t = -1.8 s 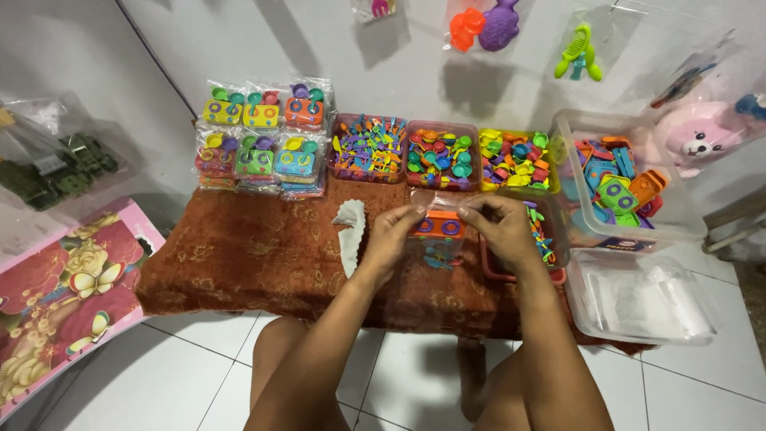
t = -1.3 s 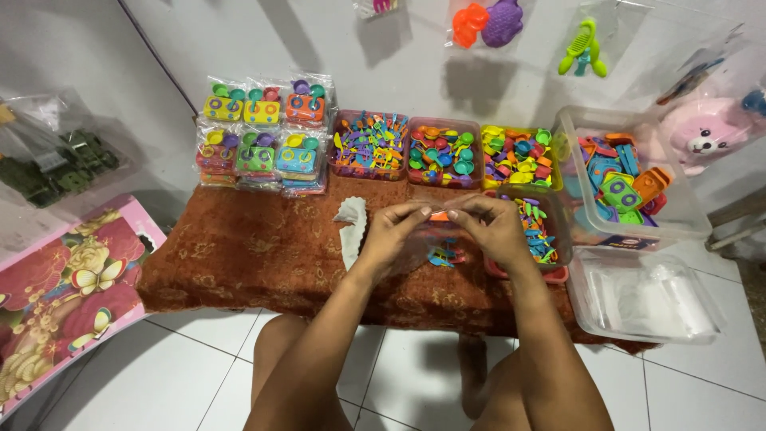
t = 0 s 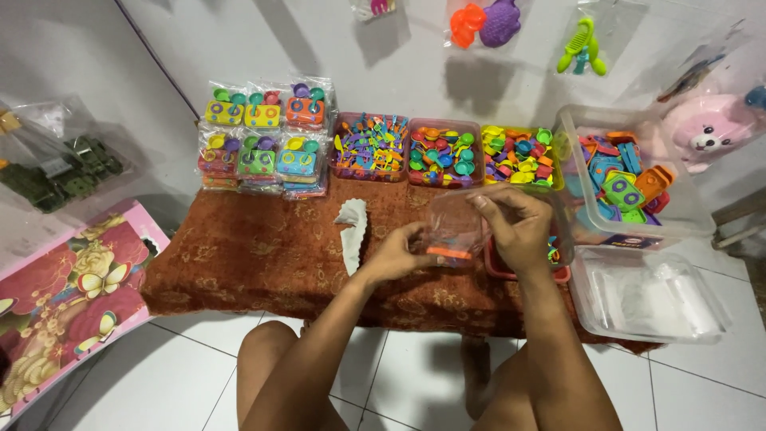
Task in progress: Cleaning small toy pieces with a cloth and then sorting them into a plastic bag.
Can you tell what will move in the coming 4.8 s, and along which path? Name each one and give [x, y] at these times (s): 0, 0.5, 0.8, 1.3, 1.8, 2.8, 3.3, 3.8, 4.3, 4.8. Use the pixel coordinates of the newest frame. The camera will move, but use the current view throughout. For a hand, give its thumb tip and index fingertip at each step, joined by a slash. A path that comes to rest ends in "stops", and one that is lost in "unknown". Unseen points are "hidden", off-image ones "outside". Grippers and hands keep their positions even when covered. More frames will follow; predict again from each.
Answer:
clear plastic bag: [455, 225] [436, 212] [421, 211] [398, 207] [396, 209] [440, 260] [444, 258] [444, 258] [438, 248] [455, 254]
orange toy stove: [448, 253] [436, 249] [428, 246] [402, 249] [401, 252] [408, 298] [412, 300] [422, 295] [432, 286] [442, 301]
pair of small pink toy pieces: hidden hidden hidden [452, 242] [458, 252] [484, 211] [484, 219] [463, 244] [449, 230] [474, 243]
left hand: [441, 265]/[436, 230] [458, 276]/[430, 218] [423, 226]/[423, 207] [394, 199]/[402, 192] [391, 200]/[401, 194] [443, 250]/[448, 253] [446, 256]/[455, 259] [442, 252]/[456, 242] [431, 231]/[444, 221] [434, 306]/[444, 275]
right hand: [475, 196]/[474, 205] [436, 201]/[436, 207] [453, 195]/[448, 189] [461, 253]/[461, 253] [465, 259]/[465, 256] [492, 211]/[491, 202] [489, 214]/[483, 207] [472, 218]/[466, 212] [455, 219]/[450, 217] [483, 218]/[472, 220]

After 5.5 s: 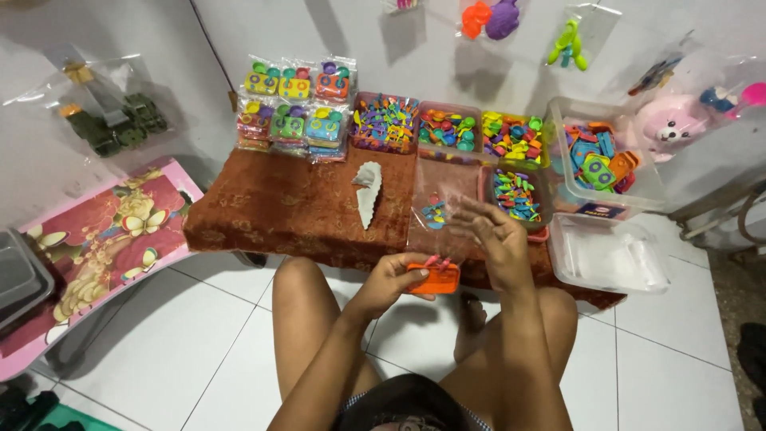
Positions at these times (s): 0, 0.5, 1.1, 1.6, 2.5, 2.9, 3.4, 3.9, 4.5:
clear plastic bag: [440, 225] [431, 226] [428, 220] [398, 226] [362, 199] [362, 204] [368, 204] [411, 237] [427, 254]
orange toy stove: [433, 279] [429, 283] [417, 278] [400, 268] [383, 249] [383, 248] [388, 254] [408, 280] [417, 312]
pair of small pink toy pieces: [438, 261] [434, 270] [423, 270] [408, 271] [386, 246] [385, 245] [388, 252] [409, 281] [418, 312]
pair of small yellow toy bananas: [439, 216] [439, 216] [439, 216] [439, 216] [439, 216] [433, 217] [450, 208] [442, 236] [444, 263]
left hand: [425, 274]/[433, 262] [420, 278]/[431, 266] [407, 272]/[422, 259] [402, 272]/[401, 262] [369, 237]/[376, 223] [370, 237]/[381, 226] [374, 237]/[383, 223] [404, 265]/[419, 253] [412, 291]/[430, 281]
right hand: [472, 218]/[465, 202] [438, 255]/[437, 258] [433, 252]/[429, 246] [449, 244]/[435, 240] [446, 213]/[444, 210] [437, 216]/[439, 212] [453, 210]/[457, 205] [437, 242]/[448, 245] [451, 257]/[449, 253]

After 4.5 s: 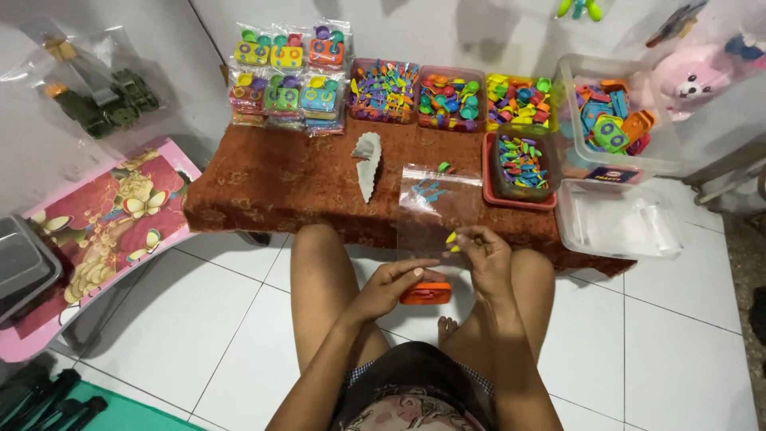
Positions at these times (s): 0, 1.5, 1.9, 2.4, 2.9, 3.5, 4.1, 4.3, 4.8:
clear plastic bag: [434, 232] [447, 253] [437, 253] [438, 249] [444, 252] [448, 243] [441, 232] [442, 227] [442, 223]
orange toy stove: [425, 293] [425, 301] [426, 299] [429, 295] [437, 291] [439, 284] stops
pair of small pink toy pieces: [426, 293] hidden hidden hidden hidden [443, 286] stops
pair of small yellow toy bananas: [452, 242] [469, 211] [445, 229] [444, 233] [451, 235] [448, 249] [439, 247] [439, 249] [439, 260]
left hand: [419, 272]/[438, 261] [434, 257]/[442, 250] [433, 255]/[444, 246] [430, 248]/[441, 237] [435, 262]/[443, 245] [438, 283]/[449, 273] [433, 277]/[441, 267] stops
right hand: [460, 235]/[458, 230] [466, 219]/[474, 199] [450, 233]/[449, 220] [468, 220]/[470, 187] [460, 221]/[452, 215] [468, 217]/[458, 207] [450, 237]/[446, 225] [447, 248]/[446, 236] [442, 247]/[445, 231]

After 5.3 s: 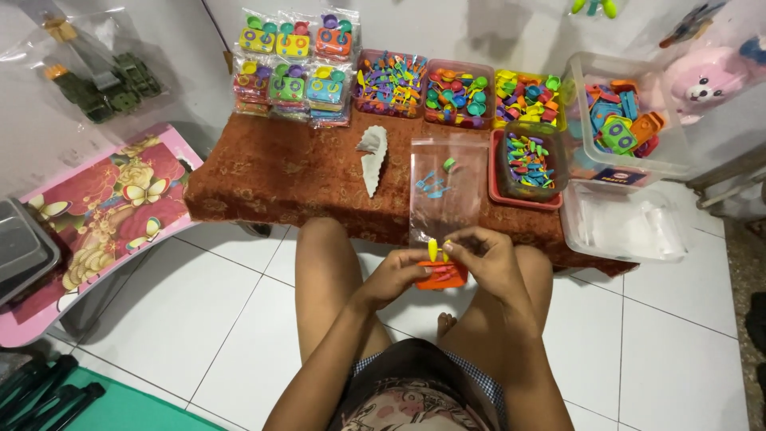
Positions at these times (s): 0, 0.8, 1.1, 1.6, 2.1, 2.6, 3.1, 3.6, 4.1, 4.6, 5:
clear plastic bag: [445, 211] [451, 207] [447, 213] [445, 215] [402, 222] [397, 217] [380, 196] [402, 209] [434, 234] [433, 246] [437, 247]
orange toy stove: [440, 275] [440, 269] [440, 269] [437, 271] [405, 265] [402, 256] [390, 234] [397, 253] [417, 281] [420, 292] [427, 300]
pair of small yellow toy bananas: [438, 250] [438, 251] [434, 264] [428, 271] [405, 270] [396, 258] hidden hidden hidden [417, 297] [424, 305]
bunch of blue toy utensils: [430, 187] [430, 187] [430, 187] [430, 187] [430, 187] [430, 187] [429, 191] [441, 174] [450, 189] [441, 225] [438, 238]
left hand: [429, 271]/[438, 260] [432, 271]/[438, 254] [426, 276]/[439, 251] [441, 278]/[438, 240] [434, 282]/[391, 229] [395, 222]/[397, 200] [377, 206]/[384, 201] [397, 222]/[403, 217] [427, 247]/[432, 240] [432, 257]/[438, 246] [434, 260]/[439, 251]
right hand: [445, 250]/[448, 238] [448, 246]/[451, 238] [445, 248]/[448, 244] [448, 238]/[448, 231] [403, 242]/[403, 237] [410, 231]/[407, 227] [429, 191]/[442, 182] [458, 170]/[464, 164] [463, 181]/[469, 172] [451, 211]/[451, 205] [483, 213]/[489, 169]

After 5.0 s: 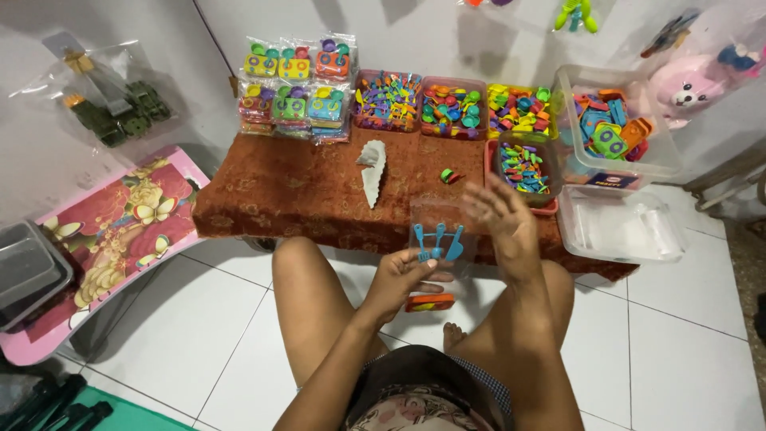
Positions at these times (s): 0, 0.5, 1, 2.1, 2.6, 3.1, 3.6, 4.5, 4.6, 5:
clear plastic bag: [437, 251] [441, 253] [452, 245] [451, 228] [460, 234] [451, 228] [450, 218] [450, 218] [449, 218] [459, 215]
orange toy stove: [430, 302] [434, 296] [437, 290] [436, 284] [437, 286] [437, 282] [440, 282] [435, 272] stops
pair of small yellow toy bananas: [426, 306] [432, 299] [437, 295] [432, 287] [433, 288] [432, 286] [434, 283] [429, 273] [429, 276] [435, 277]
bunch of blue toy utensils: [438, 243] [444, 246] [452, 238] [438, 249] [441, 259] [434, 256] [439, 250] [436, 247] [436, 246] [438, 253]
left hand: [434, 263]/[439, 255] [439, 273]/[438, 253] [436, 295]/[447, 273] [430, 281]/[436, 265] [429, 281]/[437, 267] [424, 272]/[433, 262] [429, 264]/[439, 257] [426, 260]/[430, 252] [427, 261]/[431, 253] [431, 269]/[434, 258]
right hand: [478, 216]/[483, 176] [443, 231]/[436, 234] [448, 219]/[440, 220] [443, 245]/[444, 236] [449, 249]/[450, 246] [445, 246]/[449, 216] [454, 244]/[455, 230] [447, 241]/[449, 233] stops

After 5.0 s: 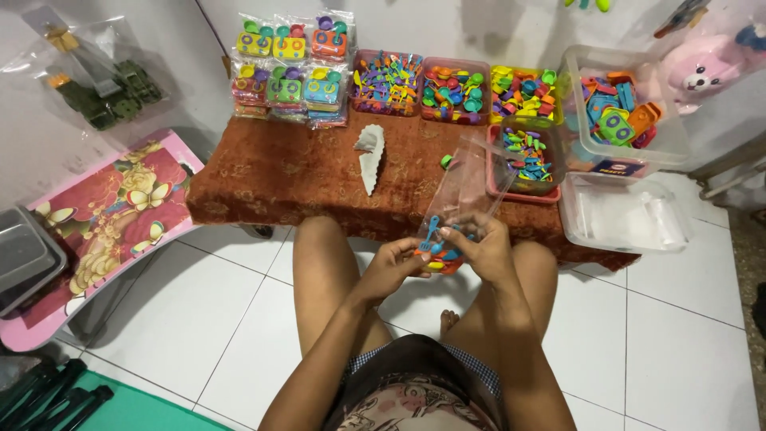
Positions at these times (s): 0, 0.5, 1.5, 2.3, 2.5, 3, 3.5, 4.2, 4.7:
clear plastic bag: [461, 201] [459, 199] [458, 206] [457, 209] [456, 211] [437, 218] [438, 209] [449, 204] [438, 200]
bunch of blue toy utensils: [438, 241] [441, 235] [446, 246] [441, 247] [438, 250] [438, 264] [435, 252] [433, 260] hidden
left hand: [430, 257]/[434, 246] [424, 251]/[431, 241] [422, 254]/[434, 243] [429, 262]/[434, 242] [432, 262]/[436, 241] [429, 253]/[438, 245] [433, 263]/[432, 236] [436, 271]/[429, 235] [446, 275]/[420, 225]
right hand: [443, 232]/[449, 223] [445, 224]/[449, 225] [440, 235]/[445, 232] [443, 232]/[449, 220] [440, 241]/[444, 224] [437, 245]/[439, 236] [449, 224]/[449, 218] [459, 218]/[463, 217] [424, 236]/[430, 232]

